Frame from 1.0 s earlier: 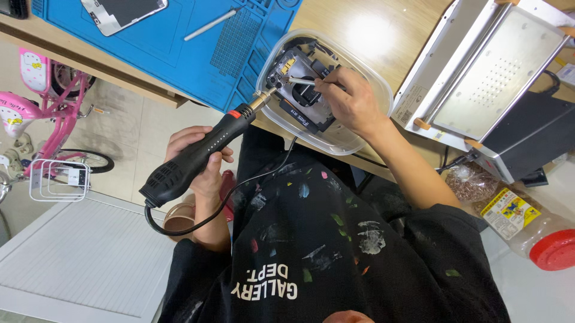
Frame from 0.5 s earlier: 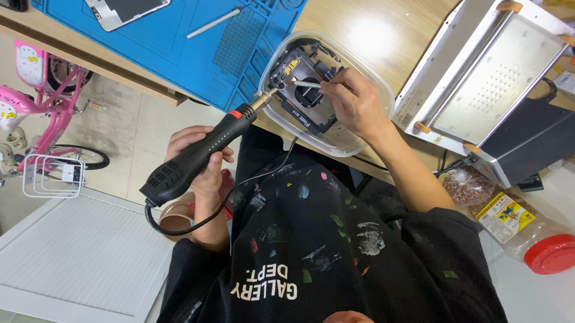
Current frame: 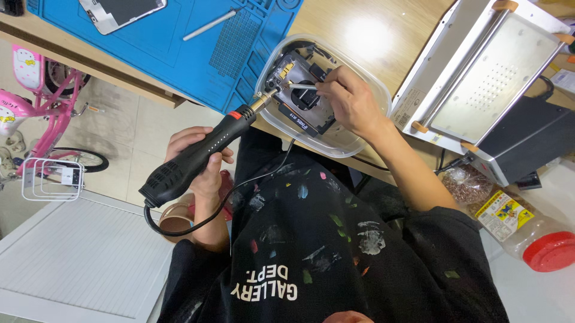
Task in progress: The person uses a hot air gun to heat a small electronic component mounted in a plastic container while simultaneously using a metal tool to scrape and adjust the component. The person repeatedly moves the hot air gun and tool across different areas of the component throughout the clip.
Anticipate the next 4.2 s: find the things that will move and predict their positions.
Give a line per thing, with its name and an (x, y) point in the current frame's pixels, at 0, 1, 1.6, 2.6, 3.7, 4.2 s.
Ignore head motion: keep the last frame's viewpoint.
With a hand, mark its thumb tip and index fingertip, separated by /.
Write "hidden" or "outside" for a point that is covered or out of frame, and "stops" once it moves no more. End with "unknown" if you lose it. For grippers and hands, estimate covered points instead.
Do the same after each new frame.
right hand: (327, 92)/(319, 86) (322, 93)/(317, 87) (320, 96)/(313, 88) (315, 95)/(315, 88) (314, 88)/(308, 82) (320, 89)/(307, 79)

